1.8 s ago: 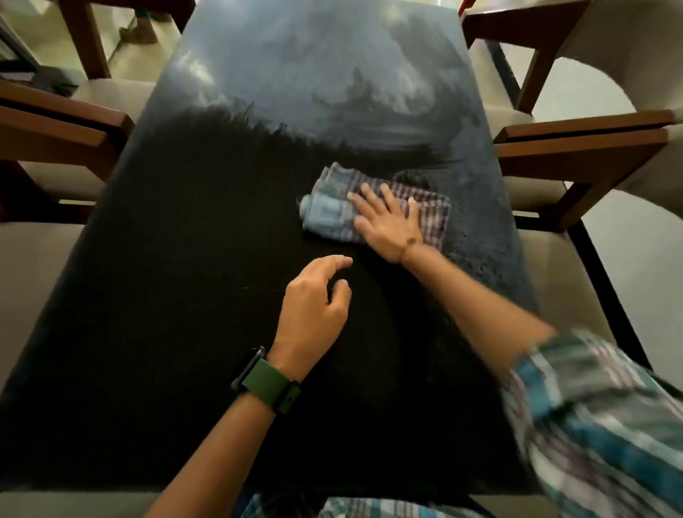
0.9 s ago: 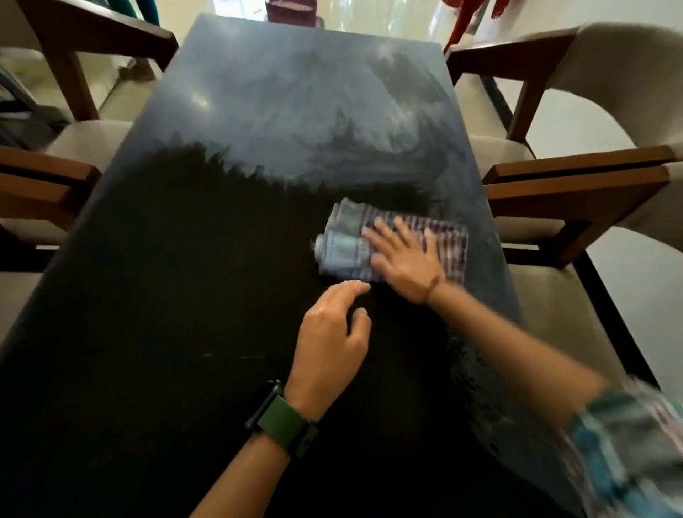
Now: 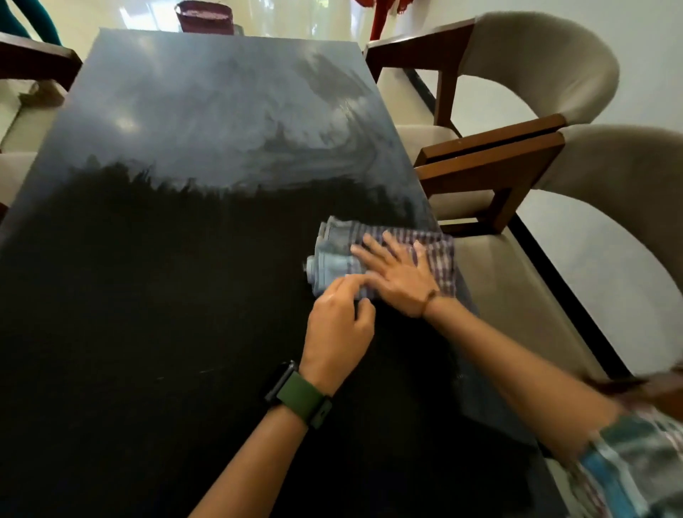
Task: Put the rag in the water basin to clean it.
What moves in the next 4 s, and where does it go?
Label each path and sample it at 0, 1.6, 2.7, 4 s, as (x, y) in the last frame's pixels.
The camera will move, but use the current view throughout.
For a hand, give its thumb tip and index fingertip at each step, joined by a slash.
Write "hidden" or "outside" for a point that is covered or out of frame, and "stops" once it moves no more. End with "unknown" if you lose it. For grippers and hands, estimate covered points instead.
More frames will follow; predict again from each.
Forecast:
blue and purple plaid rag: (380, 260) (411, 247) (431, 293) (388, 200)
left hand: (366, 291)/(373, 267) (451, 323)/(456, 294) (483, 334)/(491, 319) (384, 266)/(388, 243)
right hand: (364, 270)/(353, 244) (410, 256)/(407, 233) (446, 321)/(446, 288) (381, 210)/(373, 186)

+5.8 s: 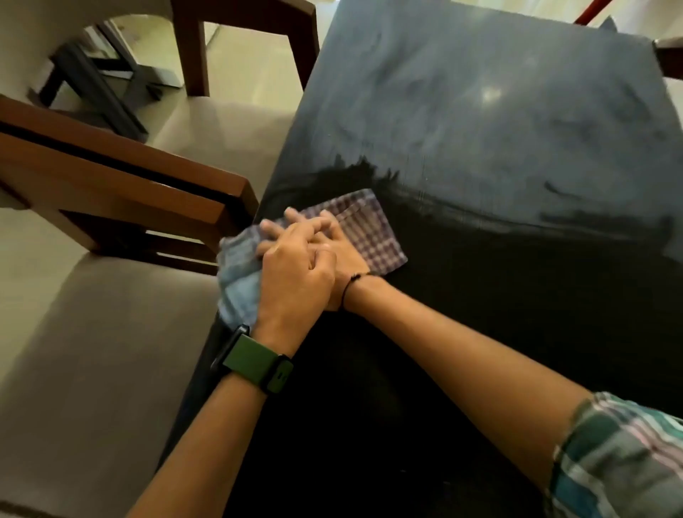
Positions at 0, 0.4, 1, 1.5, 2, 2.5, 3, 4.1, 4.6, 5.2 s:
blue and purple plaid rag: (312, 248) (319, 213) (300, 241) (258, 316) (292, 279) (275, 424) outside outside outside outside
left hand: (330, 238)/(331, 215) (286, 273)/(290, 239) (275, 322)/(278, 283) (235, 337)/(243, 298) (159, 401)/(172, 352) outside/(148, 504) outside outside outside outside
right hand: (287, 263)/(274, 226) (271, 225)/(265, 195) (256, 261)/(242, 221) (211, 345)/(198, 298) (252, 282)/(246, 244) (202, 450)/(194, 387) outside outside outside outside

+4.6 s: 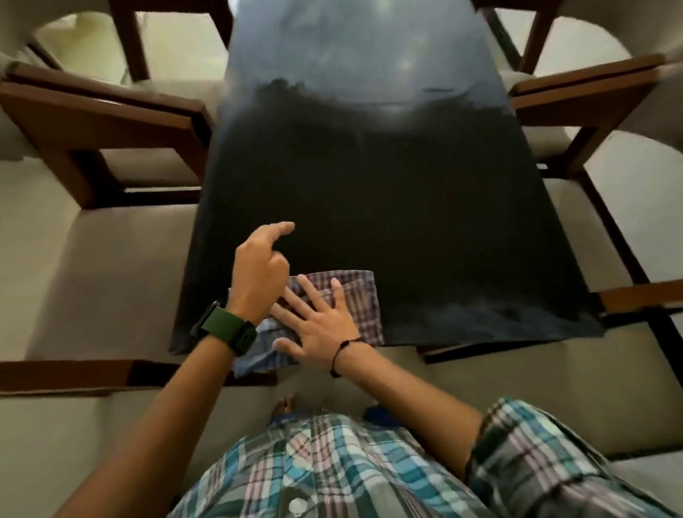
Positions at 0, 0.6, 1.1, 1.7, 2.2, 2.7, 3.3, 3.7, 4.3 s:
blue and purple plaid rag: (309, 318) (475, 300) (576, 281) (505, 183) (478, 137) (460, 116) (278, 144) (334, 140) (310, 221)
left hand: (274, 250)/(290, 216) (429, 246)/(444, 221) (453, 231)/(469, 210) (451, 168)/(468, 155) (449, 124)/(460, 111) (395, 122)/(407, 103) (299, 123)/(276, 117) (304, 125)/(307, 105) (279, 147)/(282, 122)
right hand: (275, 336)/(267, 298) (442, 311)/(437, 275) (559, 286)/(556, 258) (479, 191)/(476, 166) (458, 141)/(453, 123) (431, 115)/(438, 97) (281, 141)/(264, 143) (318, 148)/(310, 126) (304, 243)/(279, 229)

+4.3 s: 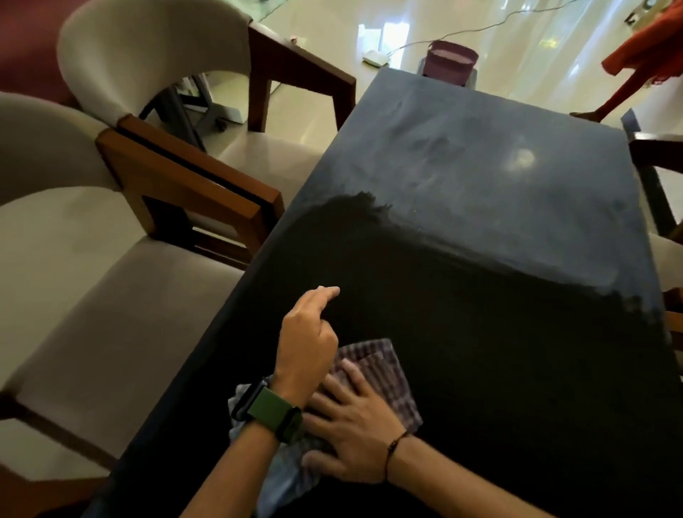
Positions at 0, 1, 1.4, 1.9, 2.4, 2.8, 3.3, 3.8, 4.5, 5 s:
blue and purple plaid rag: (322, 411) (319, 464) (388, 503) outside outside (194, 449) outside outside hidden hidden
left hand: (317, 315)/(335, 280) (195, 474)/(221, 415) outside/(241, 498) outside outside/(219, 496) outside/(135, 476) outside outside unknown
right hand: (299, 451)/(281, 404) (281, 494)/(277, 434) (338, 494)/(361, 442) outside outside (144, 471)/(165, 411) outside outside unknown

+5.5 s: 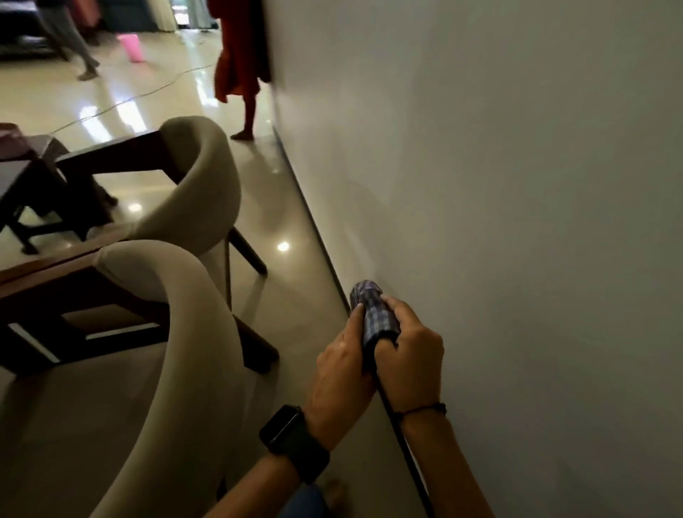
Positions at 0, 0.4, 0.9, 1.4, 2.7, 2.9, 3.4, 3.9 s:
blue and purple plaid rag: (374, 320) (314, 195) (275, 141) (241, 87) (79, 49) (49, 50) outside outside
left hand: (388, 343)/(364, 293) (326, 206)/(305, 181) (287, 142)/(268, 124) (257, 90)/(234, 79) (86, 58)/(67, 51) (57, 60)/(39, 52) outside outside
right hand: (377, 316)/(381, 292) (319, 195)/(317, 169) (277, 137)/(258, 128) (244, 86)/(229, 75) (79, 42)/(71, 42) (50, 45)/(43, 45) outside outside

